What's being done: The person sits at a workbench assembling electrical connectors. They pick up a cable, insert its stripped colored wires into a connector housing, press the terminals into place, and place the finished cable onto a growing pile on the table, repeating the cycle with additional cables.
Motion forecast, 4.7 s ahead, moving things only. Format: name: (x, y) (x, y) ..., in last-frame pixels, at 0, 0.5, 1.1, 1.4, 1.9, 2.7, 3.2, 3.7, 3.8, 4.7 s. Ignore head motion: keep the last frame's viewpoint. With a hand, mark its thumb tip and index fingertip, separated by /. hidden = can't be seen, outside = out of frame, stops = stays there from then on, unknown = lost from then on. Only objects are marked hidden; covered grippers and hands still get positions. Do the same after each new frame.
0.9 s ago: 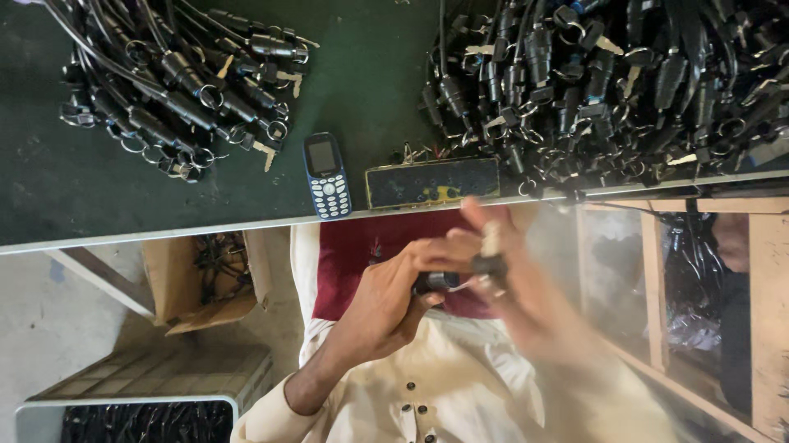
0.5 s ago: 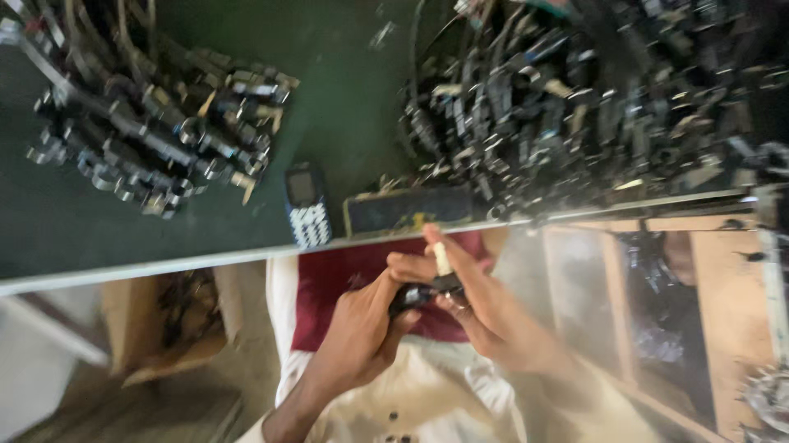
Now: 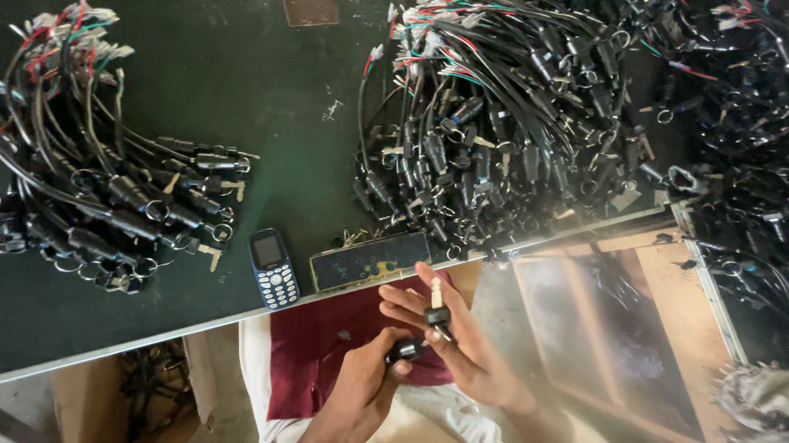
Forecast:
black ignition switch cable with keys: (407, 351) (418, 341) (116, 243) (123, 209) stops
black ignition switch cable with keys: hidden hidden hidden hidden (549, 99) (587, 101) (350, 295) (373, 319) (378, 328) (376, 328)
left hand: (407, 361)/(408, 342) (410, 361)/(412, 327) (166, 270)/(175, 222) (138, 278)/(135, 232) (366, 347)/(376, 327) (385, 347)/(395, 319) (352, 298)/(367, 287) (375, 329)/(387, 323) (375, 333)/(386, 333) (376, 332)/(381, 336)
right hand: (432, 333)/(428, 269) (431, 325)/(437, 274) (532, 276)/(529, 233) (582, 149)/(578, 143) (516, 114)/(530, 104) (589, 82)/(578, 91) (395, 285)/(380, 289) (393, 289)/(388, 276) (403, 289)/(387, 290) (384, 309)/(372, 312)

